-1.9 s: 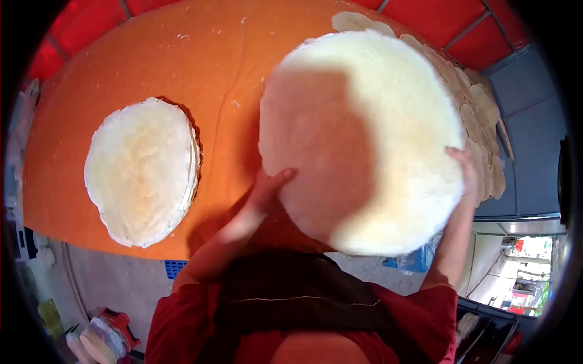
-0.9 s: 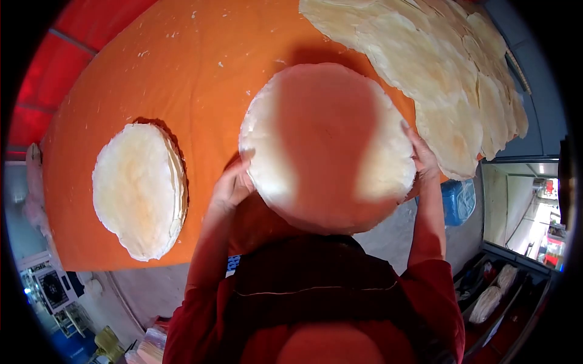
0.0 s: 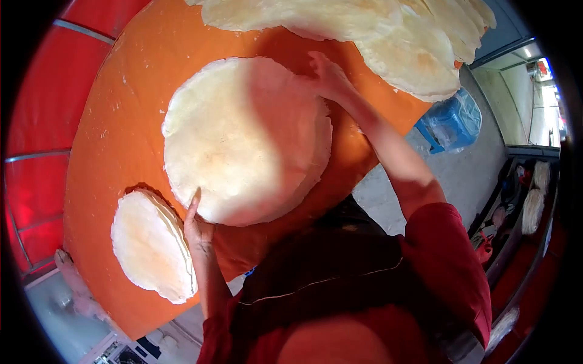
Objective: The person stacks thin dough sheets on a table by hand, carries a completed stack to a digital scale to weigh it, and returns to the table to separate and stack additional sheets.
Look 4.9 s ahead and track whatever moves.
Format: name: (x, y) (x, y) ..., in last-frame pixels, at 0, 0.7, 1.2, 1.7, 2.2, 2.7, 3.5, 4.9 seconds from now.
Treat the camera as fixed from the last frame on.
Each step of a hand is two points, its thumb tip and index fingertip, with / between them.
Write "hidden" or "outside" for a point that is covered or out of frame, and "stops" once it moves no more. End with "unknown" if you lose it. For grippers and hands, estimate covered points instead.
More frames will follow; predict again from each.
stack of round dough sheets: (246, 141) (243, 155) (192, 166) (189, 174) (205, 161) (228, 158) (198, 172) (140, 270)
left hand: (195, 197)/(198, 187) (197, 191)/(195, 185) (203, 197)/(200, 193) (196, 197)/(196, 188) (194, 196)/(198, 188) (207, 199)/(204, 187) (226, 218)/(222, 204) (148, 278)/(151, 279)
right hand: (301, 77)/(312, 58) (317, 148)/(328, 124) (295, 111)/(304, 98) (314, 127)/(326, 132) (315, 127)/(316, 140) (310, 148)/(317, 137) (312, 111)/(307, 106) (143, 214)/(139, 199)

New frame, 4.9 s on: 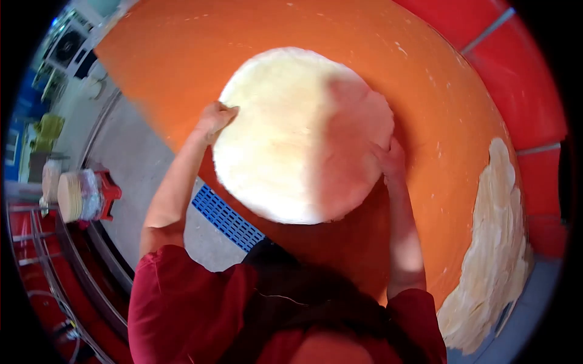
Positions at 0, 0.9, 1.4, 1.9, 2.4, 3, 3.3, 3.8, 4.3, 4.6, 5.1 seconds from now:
stack of round dough sheets: (302, 136) (312, 146) (315, 144) (343, 154) (321, 143) (337, 151) (346, 155) stops
bunch of thin dough sheets: hidden hidden hidden hidden hidden hidden (493, 271) (489, 270) (477, 295) (475, 296) (457, 281)
left hand: (240, 110)/(226, 106) (260, 78)/(258, 87) (255, 81)/(250, 93) (270, 119)/(264, 118) (256, 117)/(255, 115) (281, 138)/(260, 96) (298, 168)/(296, 135) (413, 286)/(422, 276) (457, 277)/(456, 267) (458, 273)/(458, 270) (432, 273)/(434, 268)
right hand: (371, 142)/(380, 132) (376, 165)/(389, 159) (386, 159)/(381, 147) (412, 165)/(407, 160) (395, 165)/(393, 147) (395, 162)/(396, 142) (402, 164)/(407, 149) (463, 277)/(465, 273) (440, 307)/(441, 297) (449, 299)/(462, 290) (428, 288)/(430, 285)

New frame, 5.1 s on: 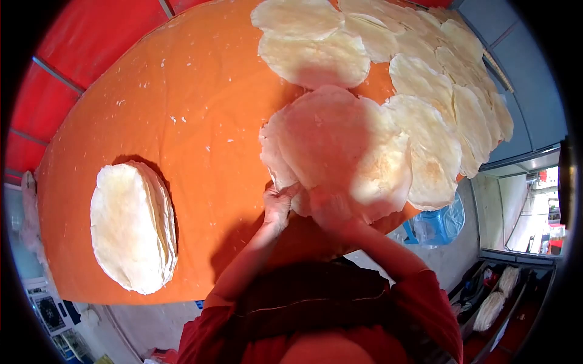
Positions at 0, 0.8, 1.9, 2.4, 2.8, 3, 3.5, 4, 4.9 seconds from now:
bunch of thin dough sheets: (334, 153) (288, 171) (267, 178) stops
thin round dough sheets: (426, 151) (426, 151) (419, 149) (400, 164) (401, 168) (398, 172) (393, 179) (400, 177) (284, 149)
left hand: (294, 187)/(292, 180) (243, 201)/(242, 197) (215, 199)/(192, 182) (306, 170)/(289, 129) (381, 198)/(371, 181) (377, 195)/(372, 179) (356, 202)/(357, 193) (369, 193)/(362, 179) (236, 210)/(223, 187)
right hand: (320, 197)/(319, 191) (375, 69)/(366, 60) (416, 190)/(417, 175) (390, 184)/(392, 184) (382, 208)/(383, 192) (396, 201)/(387, 189) (504, 133)/(505, 133) (385, 227)/(386, 210) (335, 216)/(327, 199)

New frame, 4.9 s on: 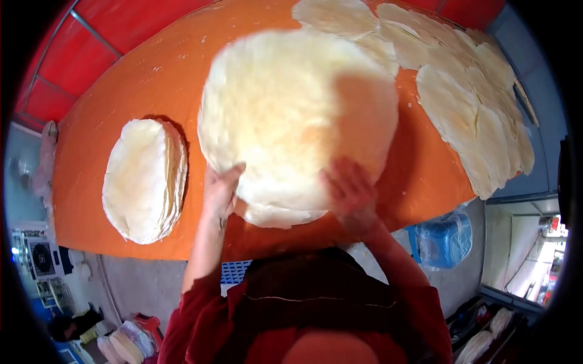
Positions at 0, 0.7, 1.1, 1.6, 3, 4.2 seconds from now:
thin round dough sheets: (298, 120) (274, 137) (274, 137) (274, 137) (274, 137) hidden
thin round dough sheets: (347, 57) (347, 57) (345, 52) (328, 87) (320, 110) (285, 151)
left hand: (244, 165)/(236, 144) (292, 173)/(284, 139) (293, 170)/(285, 137) (317, 99)/(310, 90) (283, 118)/(290, 119) (245, 166)/(220, 130)
right hand: (336, 191)/(331, 172) (349, 153)/(341, 137) (365, 74)/(363, 69) (330, 125)/(332, 108) (355, 66)/(358, 57) (315, 204)/(310, 190)

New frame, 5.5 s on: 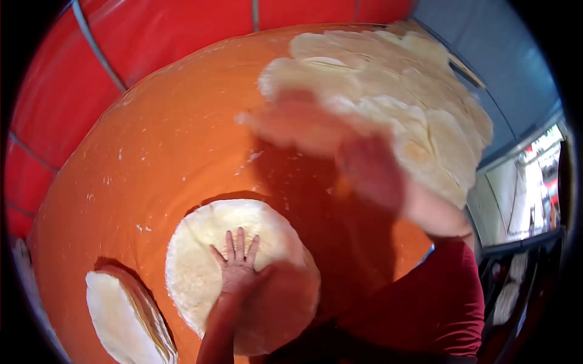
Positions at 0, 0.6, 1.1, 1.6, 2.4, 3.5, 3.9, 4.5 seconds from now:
thin round dough sheets: (310, 127) (374, 244) (376, 243) (363, 232) (401, 244) (247, 292) hidden hidden
left hand: (272, 268)/(255, 236) (361, 280)/(356, 263) (346, 274)/(345, 269) (342, 278)/(345, 279) (386, 262)/(372, 237) (233, 339)/(219, 339) (238, 345)/(219, 338) (198, 330)/(179, 324)
right hand: (348, 161)/(351, 157) (372, 302)/(375, 284) (379, 258)/(379, 257) (480, 48)/(479, 46) (405, 287)/(410, 267) (299, 242)/(298, 206) (293, 239)/(273, 230) (292, 241)/(281, 229)

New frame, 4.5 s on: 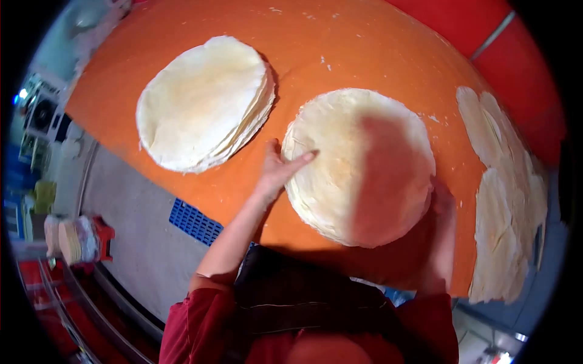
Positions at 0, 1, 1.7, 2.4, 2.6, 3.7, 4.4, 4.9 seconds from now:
thick stack of round dough sheets: (228, 123) (228, 123) hidden hidden hidden (189, 136) (202, 134) (197, 129)
bunch of thin dough sheets: (359, 167) (351, 165) (145, 25) (195, 104) (197, 104) (193, 100) (200, 90) (190, 87)
left hand: (307, 158)/(277, 141) (298, 159)/(300, 149) (71, 33)/(80, 21) (140, 108)/(138, 100) (142, 103)/(147, 102) (136, 105)/(147, 88) (141, 103)/(155, 99) (144, 104)/(144, 99)
right hand: (428, 181)/(423, 170) (351, 242)/(377, 208) outside (242, 77)/(254, 79) (248, 90)/(272, 90) (234, 83)/(244, 91) (253, 57)/(256, 74) (225, 64)/(234, 80)

